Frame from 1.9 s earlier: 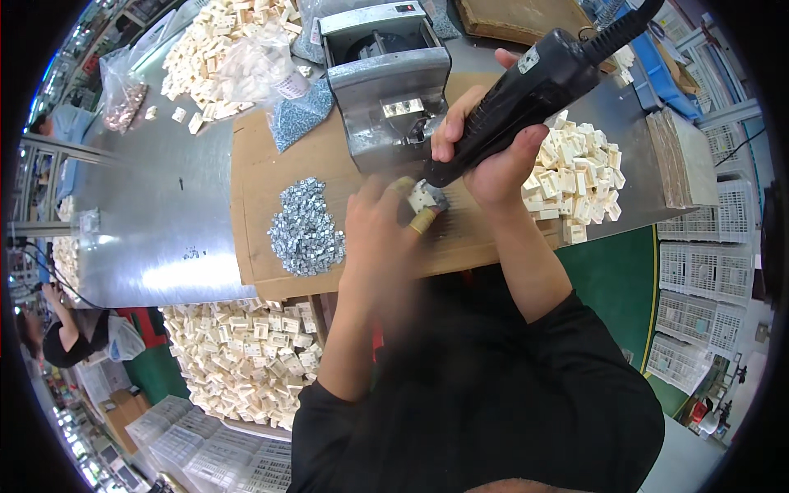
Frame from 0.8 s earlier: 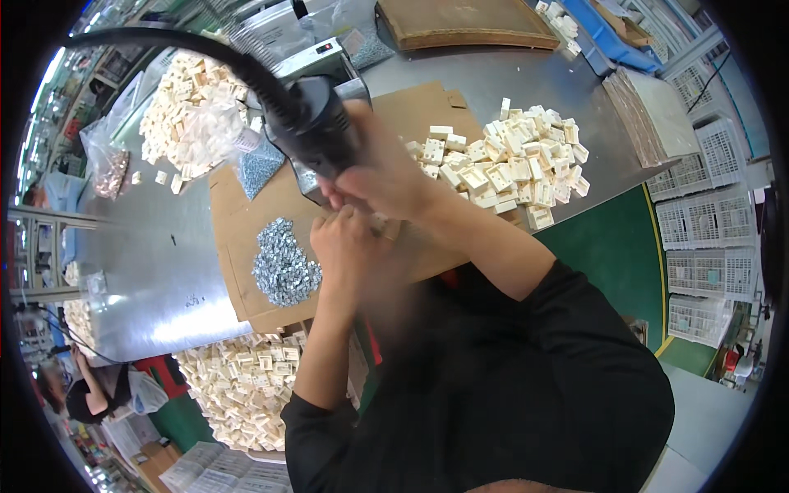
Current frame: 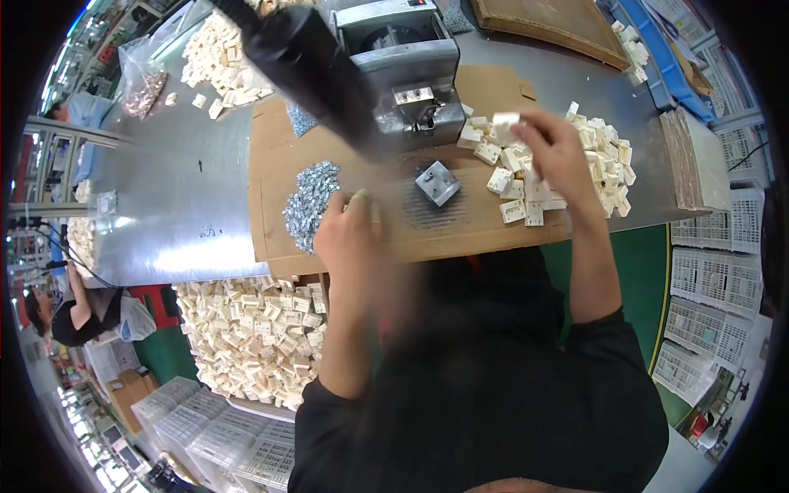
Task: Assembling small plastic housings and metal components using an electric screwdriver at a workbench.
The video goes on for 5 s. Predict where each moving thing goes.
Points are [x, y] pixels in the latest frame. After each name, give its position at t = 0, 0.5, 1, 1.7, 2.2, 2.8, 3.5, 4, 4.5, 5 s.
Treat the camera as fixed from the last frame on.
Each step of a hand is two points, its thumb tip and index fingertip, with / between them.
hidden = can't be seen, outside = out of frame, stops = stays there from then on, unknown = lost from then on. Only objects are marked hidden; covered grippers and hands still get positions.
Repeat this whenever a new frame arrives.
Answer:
black electric screwdriver: [314, 76] [314, 76] [314, 76] [314, 76] [314, 76] [489, 10] [482, 41] [473, 35] [518, 89] [509, 86]
cream plastic housing: [505, 124] [473, 162] [449, 163] [445, 167] [434, 177] stops
left hand: [372, 205]/[364, 195] [401, 187]/[393, 177] [426, 178]/[419, 168] [426, 179]/[420, 170] [416, 209]/[404, 171] [443, 202]/[425, 156] [444, 192]/[424, 165] [446, 193]/[425, 167] [444, 194]/[420, 164] [447, 195]/[422, 171]
right hand: [514, 125]/[507, 118] [477, 164]/[474, 146] [448, 171]/[449, 154] [451, 179]/[447, 159] [440, 200]/[437, 179] [436, 27]/outside [481, 73]/[448, 7] [483, 48]/outside [539, 118]/[477, 72] [519, 126]/[475, 44]

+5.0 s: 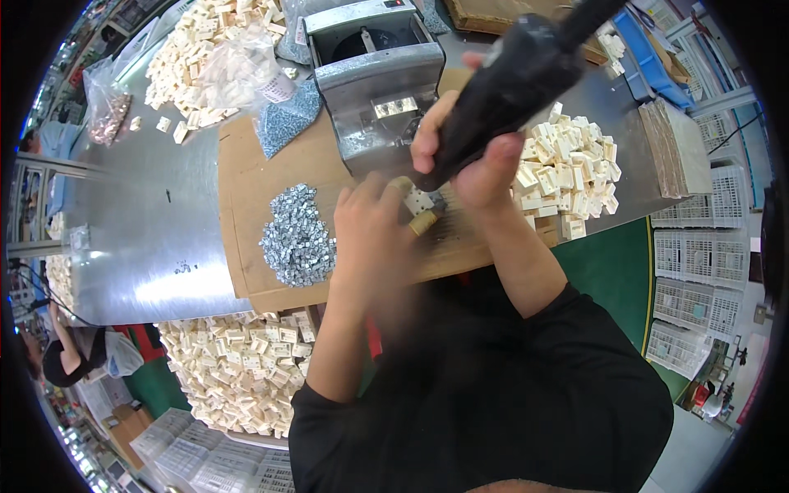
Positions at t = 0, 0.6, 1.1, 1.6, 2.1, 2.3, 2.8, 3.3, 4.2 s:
black electric screwdriver: [503, 96] [364, 99] [91, 149] [91, 149] [91, 149] [91, 149] [91, 149] [91, 149] [491, 40]
cream plastic housing: [419, 201] [360, 237] [313, 266] hidden hidden hidden hidden hidden hidden
cream plastic housing: hidden hidden hidden [514, 130] [480, 188] [468, 185] [428, 174] [419, 186] [420, 200]
left hand: [431, 213]/[403, 190] [431, 206]/[407, 187] [328, 258]/[303, 265] [329, 271]/[323, 256] [376, 222]/[367, 218] [412, 195]/[405, 186] [413, 199]/[409, 188] [401, 202]/[389, 173] [431, 209]/[410, 180]
right hand: [525, 146]/[461, 49] [400, 160]/[379, 90] [496, 117]/[492, 90] [524, 136]/[515, 128] [484, 194]/[476, 171] [469, 187]/[465, 170] [434, 177]/[438, 166] [423, 213]/[424, 200] [534, 59]/outside

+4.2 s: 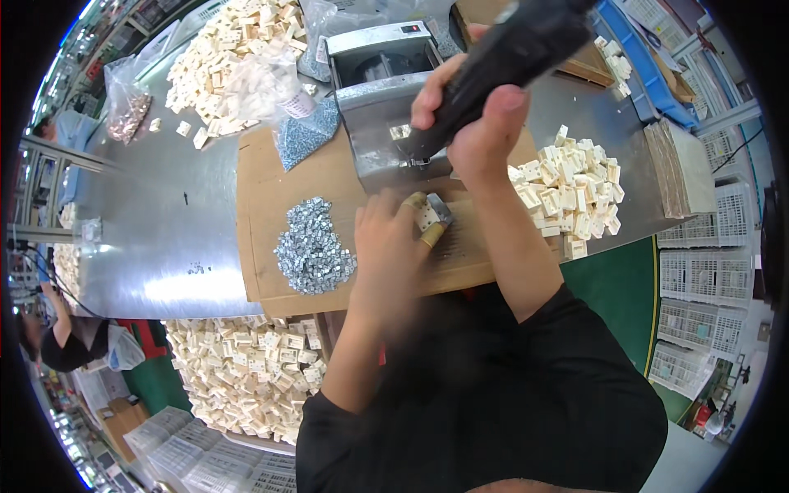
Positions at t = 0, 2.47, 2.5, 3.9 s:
black electric screwdriver: [496, 74] [574, 186] [574, 186] [563, 144]
right hand: [530, 94]/[467, 22] [630, 231]/[578, 132] [630, 231]/[579, 132] [616, 193]/[553, 89]

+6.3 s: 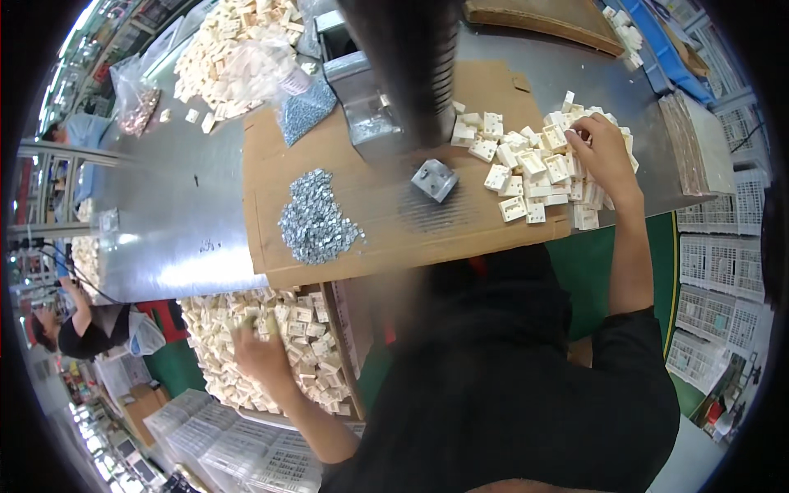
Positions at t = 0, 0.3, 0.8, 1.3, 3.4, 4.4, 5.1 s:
black electric screwdriver: [407, 55] [407, 55] [407, 55] [407, 55] [391, 3] [520, 74] [476, 81]
cream plastic housing: [513, 210] [513, 210] [471, 211] [484, 214] [443, 188] [431, 191] [408, 203]
left hand: [274, 314]/[259, 317] [356, 250]/[354, 236] [369, 235]/[370, 225] [408, 195]/[403, 187] [441, 207]/[423, 165] [433, 205]/[417, 175] [457, 195]/[425, 184]
right hand: [571, 133]/[577, 133] [571, 131]/[572, 124] [480, 225]/[476, 207] [486, 212]/[482, 189] [325, 64]/[344, 52] [566, 117]/[438, 119] [481, 118]/[435, 46]

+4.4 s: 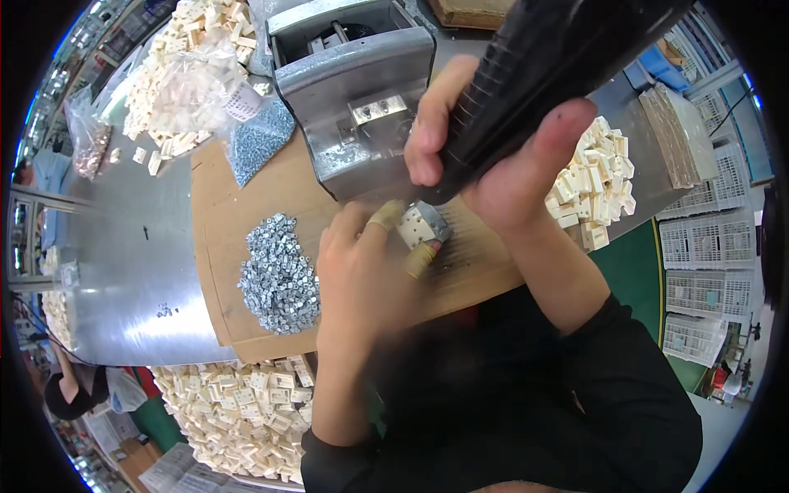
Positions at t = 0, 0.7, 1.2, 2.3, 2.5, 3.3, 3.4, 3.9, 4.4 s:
black electric screwdriver: [542, 68] [471, 83] [540, 33] [540, 33] [540, 33] [540, 33] [540, 33] [540, 33] [425, 17]
cream plastic housing: [415, 227] [384, 254] [361, 274] hidden hidden hidden hidden hidden hidden
cream plastic housing: [498, 207] [498, 207] [498, 207] [498, 210] [491, 206] [419, 195] [419, 205] [420, 235] [415, 232]
left hand: [424, 246]/[400, 211] [449, 229]/[408, 220] [372, 283]/[334, 283] [361, 268]/[353, 260] [391, 229]/[383, 219] [404, 224]/[391, 217] [403, 224]/[389, 219] [416, 260]/[393, 227] [423, 245]/[399, 211]
right hand: [632, 125]/[437, 135] [520, 128]/[419, 39] [647, 130]/[526, 24] [514, 216]/[508, 201] [509, 210]/[506, 197] [432, 198]/[433, 183] [428, 210]/[427, 192] [417, 263]/[409, 205] outside

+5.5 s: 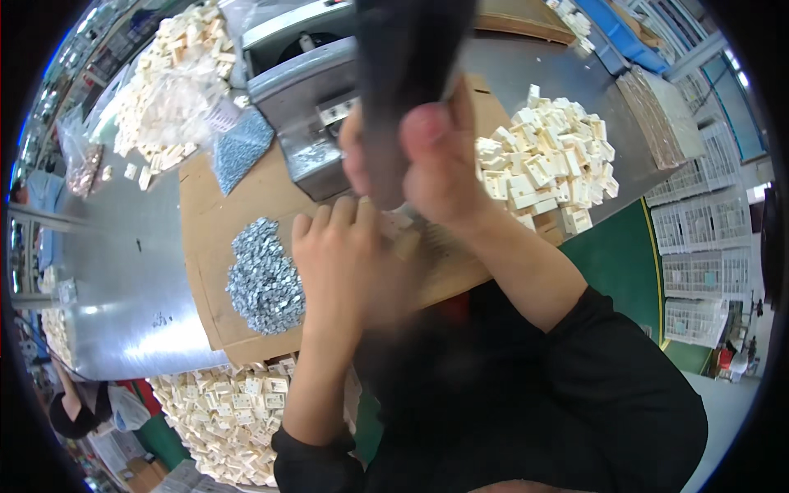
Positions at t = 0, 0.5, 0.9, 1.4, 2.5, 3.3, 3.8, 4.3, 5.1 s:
black electric screwdriver: [404, 68] [247, 88] [403, 51] [403, 51] [403, 51] [403, 44] [391, 58] [424, 73] [365, 52]
cream plastic housing: hidden hidden hidden [474, 166] [394, 208] [393, 222] [387, 221] [393, 220] [309, 310]
left hand: [402, 231]/[371, 215] [402, 223]/[377, 211] [233, 351]/[226, 382] [315, 326]/[312, 311] [381, 228]/[365, 217] [404, 243]/[368, 201] [398, 237]/[364, 205] [404, 230]/[368, 220] [325, 298]/[298, 322]
right hand: [392, 115]/[368, 43] [308, 174]/[289, 69] [451, 116]/[445, 89] [485, 154]/[449, 149] [412, 224]/[405, 204] outside outside [425, 98]/[363, 121] [465, 85]/[455, 53]

